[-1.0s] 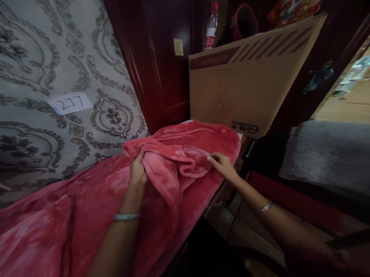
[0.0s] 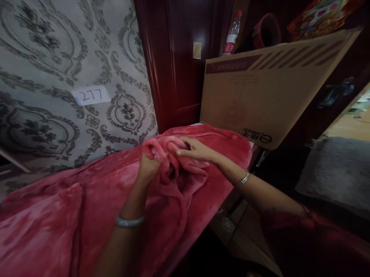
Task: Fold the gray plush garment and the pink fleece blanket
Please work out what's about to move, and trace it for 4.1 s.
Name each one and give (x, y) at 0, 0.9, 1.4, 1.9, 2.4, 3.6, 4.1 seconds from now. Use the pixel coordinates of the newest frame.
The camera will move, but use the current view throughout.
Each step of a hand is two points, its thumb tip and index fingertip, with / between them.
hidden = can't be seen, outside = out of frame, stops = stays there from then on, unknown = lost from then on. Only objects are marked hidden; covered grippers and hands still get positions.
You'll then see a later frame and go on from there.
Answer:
pink fleece blanket: (153, 204) (174, 191) (178, 190) (166, 188) (166, 195) (149, 191) (147, 192)
right hand: (175, 154)/(172, 149) (251, 149)/(253, 154) (226, 160)/(222, 166) (197, 137)/(197, 141) (216, 136)/(213, 140) (246, 170)/(248, 167) (245, 175)/(249, 174)

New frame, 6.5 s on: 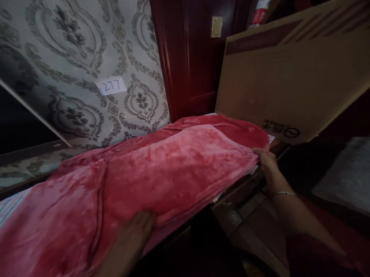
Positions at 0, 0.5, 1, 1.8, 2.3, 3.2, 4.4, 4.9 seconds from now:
pink fleece blanket: (142, 185) (146, 180) (152, 170) (153, 165) (152, 166) (153, 172) (169, 188) (166, 178)
right hand: (253, 146)/(256, 146) (255, 158)/(258, 155) (258, 157)/(257, 152) (200, 131)/(205, 133) unknown

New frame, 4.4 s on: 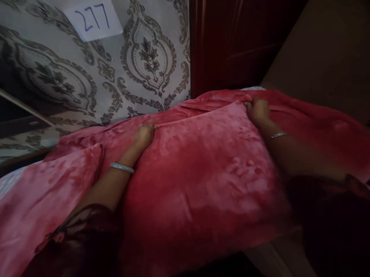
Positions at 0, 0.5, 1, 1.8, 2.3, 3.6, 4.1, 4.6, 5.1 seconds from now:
pink fleece blanket: (179, 189) (176, 177) (173, 175) (158, 166) (156, 169) (166, 162) (172, 173) (167, 178) (168, 176)
left hand: (157, 130)/(155, 133) (159, 127)/(155, 132) (180, 132)/(176, 126) (275, 223)/(292, 201) (204, 166)/(202, 147) (249, 135)/(239, 121) (182, 145)/(176, 134) (171, 145)/(166, 133) (172, 145)/(171, 134)
right hand: (246, 105)/(248, 104) (267, 119)/(271, 120) (287, 136)/(290, 141) (286, 154)/(286, 139) (262, 149)/(258, 140) (238, 118)/(233, 109) (237, 117)/(233, 109) (230, 117)/(229, 108) (238, 124)/(236, 115)

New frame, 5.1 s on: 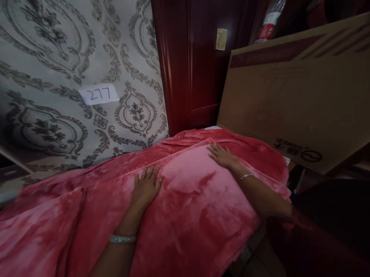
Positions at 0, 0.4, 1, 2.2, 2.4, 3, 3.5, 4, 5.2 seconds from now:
pink fleece blanket: (156, 212) (156, 215) (147, 219) (139, 213) (139, 214) (131, 253) (128, 253) (129, 249) (134, 233)
left hand: (159, 178)/(158, 168) (161, 178)/(158, 169) (124, 195)/(121, 181) (125, 191)/(123, 178) (125, 190)/(122, 177) (97, 212)/(98, 195) (82, 222)/(81, 206) (83, 223)/(82, 206) (78, 220)/(82, 205)
right hand: (208, 154)/(206, 148) (223, 150)/(223, 146) (150, 187)/(146, 177) (209, 182)/(206, 169) (245, 169)/(243, 162) (130, 238)/(124, 212) (160, 194)/(159, 180) (161, 184)/(160, 170) unknown

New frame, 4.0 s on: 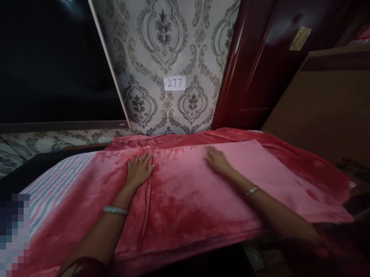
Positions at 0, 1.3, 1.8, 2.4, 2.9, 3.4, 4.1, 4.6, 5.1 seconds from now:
pink fleece blanket: (176, 192) (178, 186) (180, 183) (178, 172) (182, 170) (186, 168) (188, 168) (193, 169) (198, 171)
left hand: (152, 165)/(149, 155) (151, 161)/(150, 155) (169, 176)/(168, 164) (180, 199)/(183, 184) (179, 197)/(183, 183) (177, 198)/(186, 179) (176, 198)/(186, 178) (177, 198)/(186, 179) (210, 166)/(210, 166)

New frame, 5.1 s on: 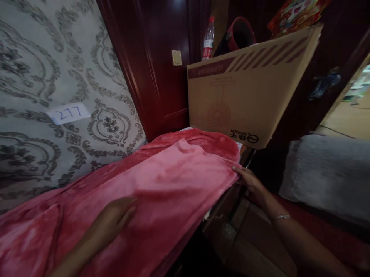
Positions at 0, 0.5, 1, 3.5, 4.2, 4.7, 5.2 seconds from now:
pink fleece blanket: (136, 204) (160, 183) (174, 178) (96, 262) outside outside (84, 276)
left hand: (137, 197)/(143, 193) (182, 144)/(179, 144) (177, 137)/(176, 138) (117, 190)/(130, 191) (114, 189)/(106, 176) (106, 191)/(100, 185) (98, 199)/(95, 188)
right hand: (230, 168)/(233, 169) (231, 167)/(229, 170) (234, 166)/(233, 171) (168, 172)/(166, 169) (124, 270)/(96, 268) outside outside

